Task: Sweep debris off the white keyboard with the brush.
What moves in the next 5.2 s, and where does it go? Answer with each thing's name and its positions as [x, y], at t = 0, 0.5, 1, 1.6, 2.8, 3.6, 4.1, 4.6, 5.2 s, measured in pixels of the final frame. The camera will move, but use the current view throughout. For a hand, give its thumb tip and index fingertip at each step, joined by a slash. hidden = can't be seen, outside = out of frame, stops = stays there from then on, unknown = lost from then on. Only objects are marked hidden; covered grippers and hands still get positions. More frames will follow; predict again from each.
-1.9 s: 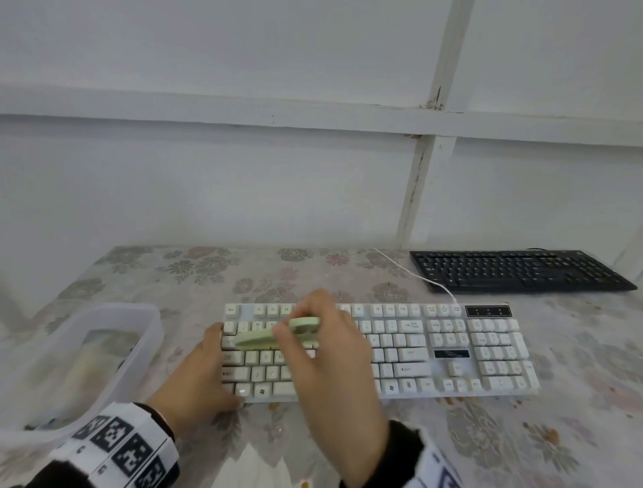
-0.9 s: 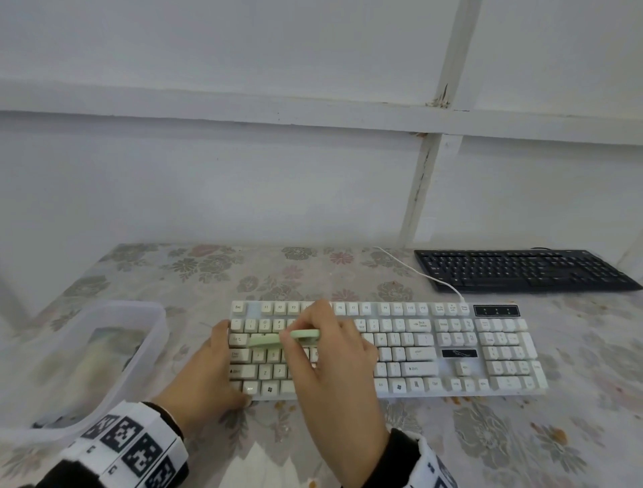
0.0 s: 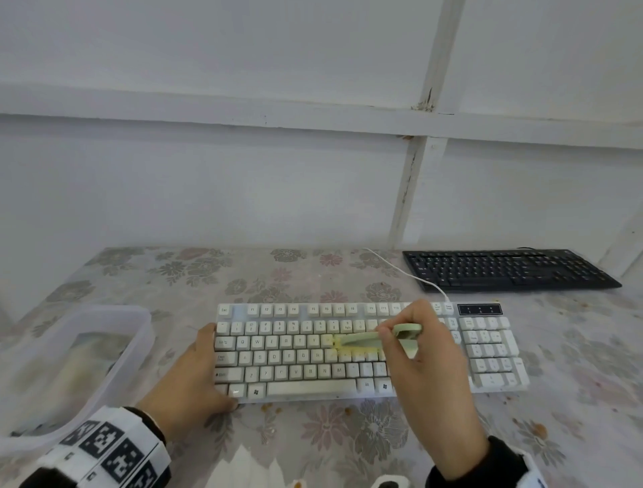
green hand brush with yellow bristles: [363, 342] [377, 340] [427, 338] [461, 337] [371, 326] [222, 376] [233, 368] [292, 361] [338, 356]
right hand: [375, 328]/[383, 332] [403, 330]/[413, 336] [453, 325]/[464, 330] [495, 325]/[505, 331] [388, 328]/[396, 327] [226, 378]/[240, 378] [248, 376]/[253, 363] [307, 364]/[310, 356] [358, 353]/[363, 350]

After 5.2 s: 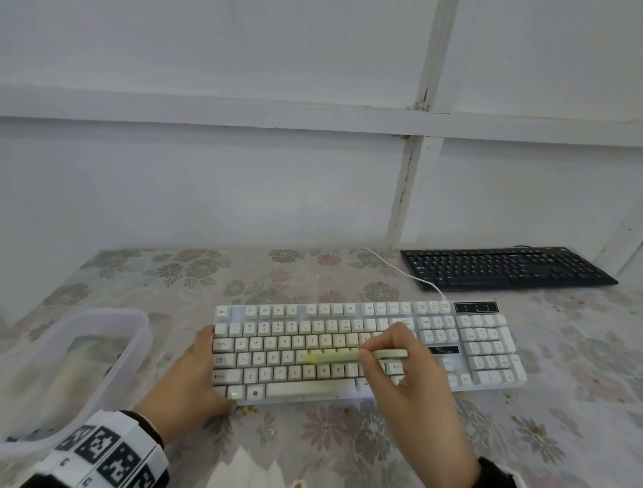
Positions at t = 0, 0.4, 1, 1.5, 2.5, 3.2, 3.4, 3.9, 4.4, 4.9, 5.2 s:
green hand brush with yellow bristles: [337, 356] [381, 357] [426, 351] [484, 350] [535, 336] [230, 393] [271, 380] [263, 381] [286, 379] [358, 367] [369, 369]
right hand: [356, 353]/[362, 350] [403, 351]/[407, 350] [448, 344]/[456, 346] [506, 341]/[515, 347] [572, 322]/[572, 326] [245, 398]/[252, 380] [283, 381]/[287, 372] [275, 386]/[278, 378] [304, 374]/[314, 366] [384, 356]/[391, 357] [390, 362]/[397, 371]

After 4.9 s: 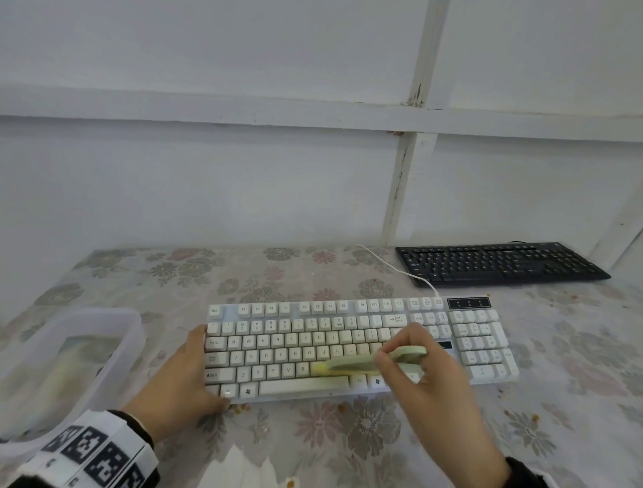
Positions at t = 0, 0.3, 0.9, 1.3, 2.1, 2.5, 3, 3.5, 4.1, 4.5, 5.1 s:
green hand brush with yellow bristles: [349, 364] [360, 365] [391, 365] [428, 360] [470, 353] [489, 348] [517, 357] [313, 369] [278, 394] [314, 385] [401, 366]
right hand: [375, 352]/[382, 353] [381, 359]/[387, 367] [414, 354]/[422, 363] [445, 350]/[452, 358] [489, 343]/[496, 344] [524, 342]/[516, 334] [536, 338]/[542, 341] [324, 357]/[333, 362] [288, 405]/[301, 393] [335, 379]/[333, 367] [409, 348]/[422, 360]

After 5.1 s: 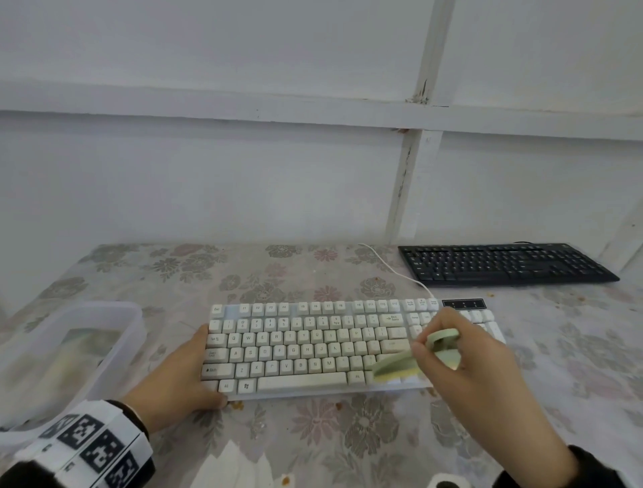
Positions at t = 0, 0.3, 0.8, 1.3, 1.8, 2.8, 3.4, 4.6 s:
green hand brush with yellow bristles: [399, 364] [391, 374] [458, 370] [519, 372] [536, 365] [576, 367] [570, 363] [265, 317]
left hand: [228, 399]/[236, 324] [227, 399]/[236, 323] [226, 401]/[238, 327] [227, 401]/[236, 326] [225, 404]/[235, 330] [219, 408]/[235, 345] [228, 407]/[237, 349] [39, 400]/[90, 314]
right hand: [408, 347]/[420, 359] [405, 361]/[415, 371] [468, 355]/[480, 363] [528, 352]/[543, 362] [545, 351]/[561, 358] [593, 353]/[602, 353] [578, 359]/[580, 356] [303, 270]/[302, 272]

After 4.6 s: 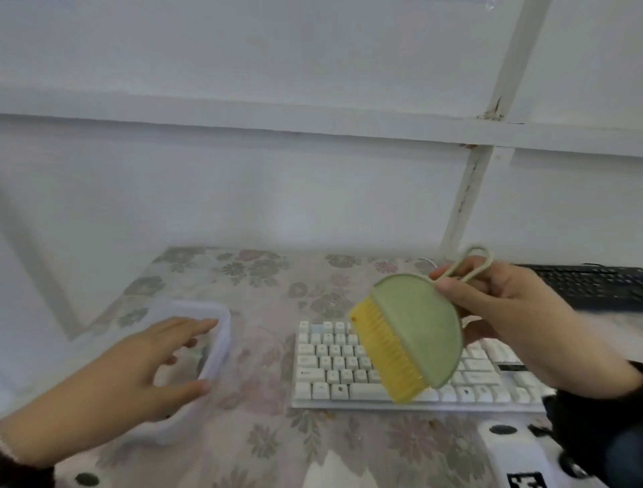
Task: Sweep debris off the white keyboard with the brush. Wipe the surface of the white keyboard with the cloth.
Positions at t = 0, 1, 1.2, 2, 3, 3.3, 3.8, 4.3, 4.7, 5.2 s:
green hand brush with yellow bristles: [412, 330] [143, 366] [142, 360] [171, 352] stops
grey cleaning cloth: [186, 364] [186, 364] [186, 364] [186, 364] [194, 356] [206, 341] [226, 307] [396, 325] [411, 348] [411, 353]
left hand: [200, 396]/[219, 315] [105, 430]/[118, 314] [105, 428]/[127, 314] [108, 427]/[131, 310] [86, 431]/[134, 306] [105, 429]/[134, 306] [84, 442]/[131, 309] [232, 370]/[242, 277] [332, 379]/[319, 301] [337, 408]/[320, 314]
right hand: [441, 285]/[421, 286] [156, 311]/[159, 327] [157, 311]/[156, 324] [180, 316]/[167, 324] [186, 326]/[191, 332] [207, 305]/[212, 312] [252, 260]/[255, 274] [392, 276]/[389, 282] [403, 309]/[398, 301] [412, 324]/[408, 307]

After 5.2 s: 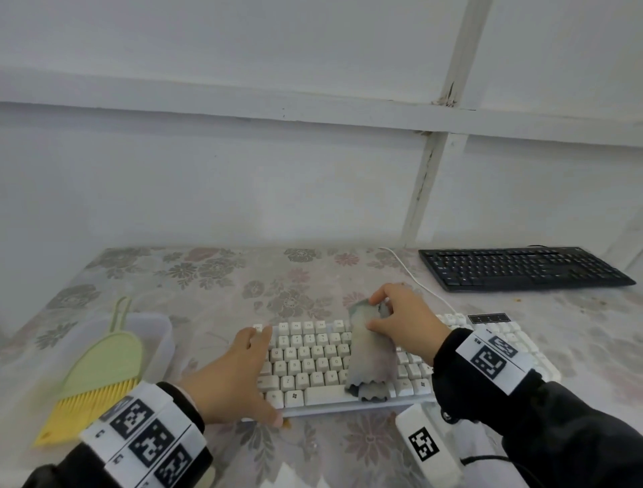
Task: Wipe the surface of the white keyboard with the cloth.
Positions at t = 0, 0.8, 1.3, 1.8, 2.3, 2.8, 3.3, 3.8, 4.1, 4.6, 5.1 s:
grey cleaning cloth: [371, 350] [362, 365] [344, 328] [282, 334] [333, 313] [437, 310] [349, 296] [393, 310] [415, 318] [377, 305] [324, 321]
left hand: [293, 417]/[275, 316] [290, 402]/[264, 307] [288, 400]/[263, 309] [277, 409]/[276, 334] [281, 406]/[273, 330] [283, 407]/[272, 322] [280, 407]/[272, 326] stops
right hand: [371, 319]/[367, 301] [359, 338]/[367, 321] [316, 294]/[322, 304] [267, 316]/[276, 327] [326, 314]/[336, 318] [437, 313]/[430, 311] [327, 296]/[330, 295] [301, 323]/[303, 321] [392, 311]/[396, 316] [369, 302]/[369, 303] [307, 320]/[306, 313]

